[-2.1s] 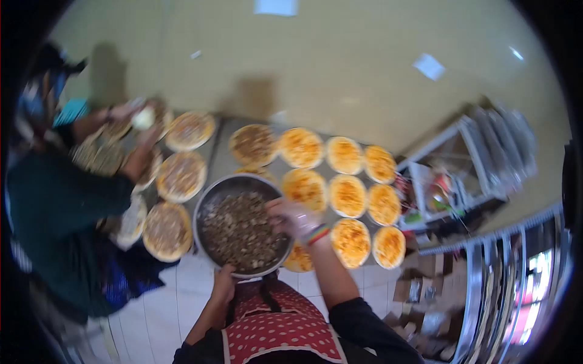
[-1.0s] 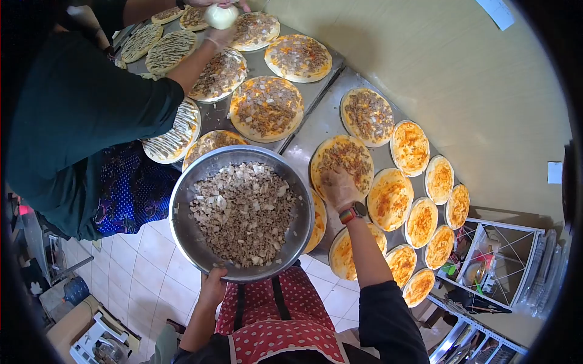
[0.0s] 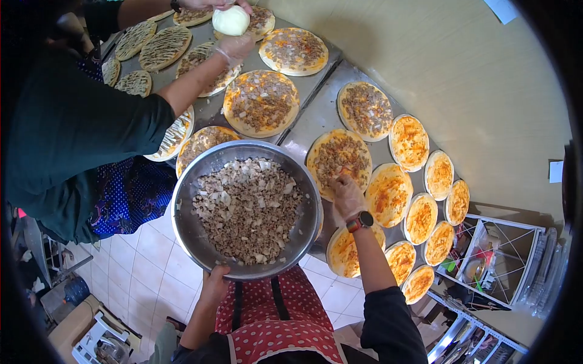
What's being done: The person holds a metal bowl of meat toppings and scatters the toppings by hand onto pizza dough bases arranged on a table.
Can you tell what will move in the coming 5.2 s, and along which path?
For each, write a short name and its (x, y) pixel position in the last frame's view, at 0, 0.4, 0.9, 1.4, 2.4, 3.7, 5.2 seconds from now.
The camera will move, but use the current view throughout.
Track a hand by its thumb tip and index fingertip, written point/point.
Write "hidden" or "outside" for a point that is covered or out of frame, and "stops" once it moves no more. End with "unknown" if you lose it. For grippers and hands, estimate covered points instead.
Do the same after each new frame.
metal bowl of meat toppings: (245, 210) (251, 209) (257, 210) (270, 207) (289, 202) (265, 195) (270, 189)
right hand: (339, 188)/(333, 181) (357, 181)/(357, 175) (345, 199)/(342, 195) (379, 175)/(378, 169) (368, 178)/(368, 173) (348, 196)/(346, 192) (326, 169)/(325, 162)

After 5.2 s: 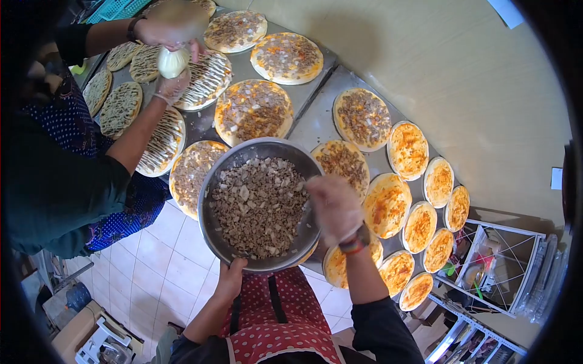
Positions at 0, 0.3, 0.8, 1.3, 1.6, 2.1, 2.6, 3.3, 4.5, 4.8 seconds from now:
metal bowl of meat toppings: (262, 205) (281, 203) (260, 202) (227, 197) (221, 198) (219, 211) (229, 240) (235, 251) (176, 243) (172, 241)
left hand: (242, 261)/(240, 246) (258, 260)/(255, 245) (236, 256)/(235, 240) (203, 253)/(201, 238) (193, 251)/(194, 236) (193, 263)/(194, 247) (216, 295)/(214, 279) (219, 298)/(222, 285) (165, 287)/(168, 276) (163, 288)/(164, 275)
right hand: (315, 191)/(314, 185) (292, 243)/(291, 227) (367, 187)/(366, 185) (349, 207)/(348, 198) (350, 210)/(351, 202) (349, 204)/(352, 200) (348, 212)/(346, 208) (223, 254)/(231, 233) (304, 213)/(306, 206) (271, 212)/(271, 206)

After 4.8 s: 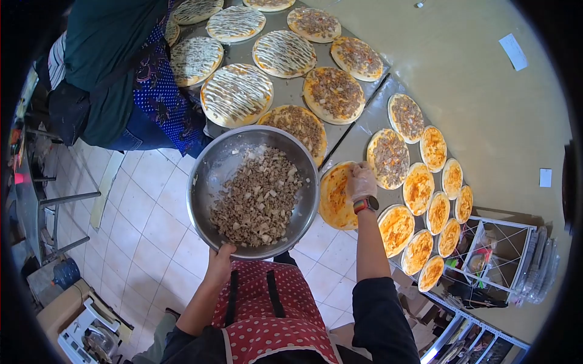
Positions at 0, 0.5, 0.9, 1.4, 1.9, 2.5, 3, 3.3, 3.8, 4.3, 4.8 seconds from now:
metal bowl of meat toppings: (253, 192) (252, 195) (259, 197) (271, 201) (318, 209) (316, 208) (278, 201) (266, 197) (269, 200) (272, 203) (271, 210)
left hand: (231, 247)/(230, 233) (231, 249)/(230, 238) (237, 250)/(236, 238) (248, 253)/(246, 239) (292, 255)/(293, 242) (289, 251)/(289, 243) (259, 252)/(256, 239) (250, 252)/(246, 239) (249, 257)/(247, 244) (251, 258)/(248, 245) (252, 261)/(250, 248)
right hand: (353, 172)/(352, 169) (336, 194)/(332, 184) (340, 202)/(338, 194) (358, 207)/(355, 201) (320, 224)/(328, 205) (346, 217)/(341, 210) (361, 194)/(359, 189) (354, 195)/(352, 190) (372, 182)/(368, 176) (372, 204)/(370, 198) (358, 217)/(356, 213)

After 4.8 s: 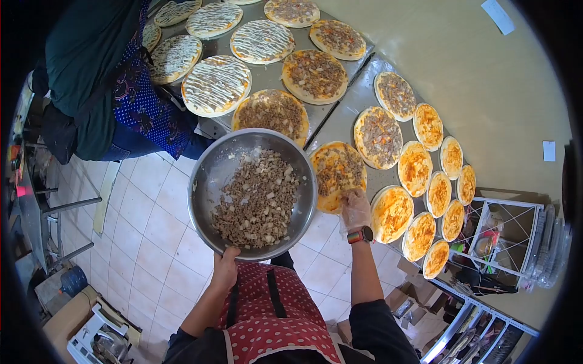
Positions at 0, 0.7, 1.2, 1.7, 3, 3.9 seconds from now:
metal bowl of meat toppings: (252, 195) (259, 238) (276, 231) (281, 236) (284, 233) (279, 228)
left hand: (235, 249)/(233, 236) (238, 276)/(239, 267) (254, 264)/(253, 250) (257, 268)/(259, 258) (262, 265)/(265, 259) (258, 261)/(254, 246)
right hand: (348, 199)/(346, 195) (318, 200)/(319, 198) (321, 218)/(317, 213) (277, 247)/(281, 237) (353, 190)/(353, 185) (314, 176)/(311, 169)

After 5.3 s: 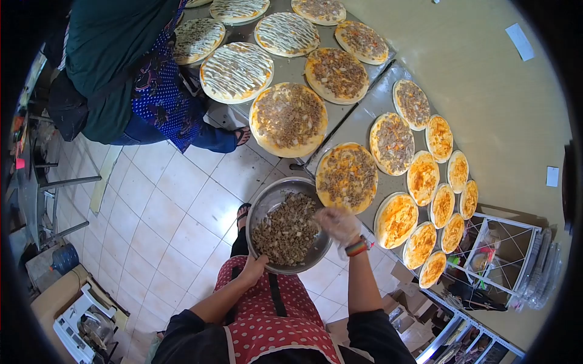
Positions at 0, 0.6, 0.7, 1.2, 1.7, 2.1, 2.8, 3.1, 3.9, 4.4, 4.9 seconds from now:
left hand: (266, 258)/(269, 248) (268, 258)/(271, 249) (270, 259)/(274, 251) (275, 261)/(277, 255) (274, 263)/(277, 260) (273, 263)/(275, 257) (266, 260)/(270, 252) stops
right hand: (320, 219)/(319, 218) (336, 206)/(333, 201) (338, 211)/(336, 207) (345, 210)/(345, 209) (362, 205)/(363, 201) (375, 190)/(376, 187) (344, 150)/(345, 149) (337, 172)/(334, 163) (311, 239)/(309, 233) (357, 170)/(355, 162) (345, 197)/(342, 194)

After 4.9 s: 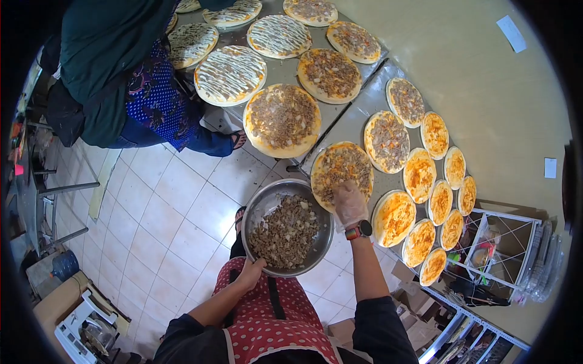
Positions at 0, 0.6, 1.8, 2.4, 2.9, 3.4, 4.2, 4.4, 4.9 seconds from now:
metal bowl of meat toppings: (288, 227) (289, 229) (286, 231) (286, 234) (272, 234) (280, 231) (287, 228) (285, 228) (256, 231)
left hand: (266, 263)/(268, 254) (266, 263)/(269, 255) (263, 263)/(264, 253) (263, 267)/(265, 259) (249, 269)/(251, 259) (256, 263)/(257, 254) (264, 262)/(266, 253) (260, 261)/(263, 251) (226, 271)/(228, 260)
right hand: (341, 196)/(337, 193) (352, 192)/(348, 189) (375, 184)/(375, 181) (358, 207)/(357, 203) (276, 260)/(278, 249) (344, 216)/(343, 213) (347, 189)/(347, 184) (324, 174)/(324, 168) (288, 234)/(286, 227)

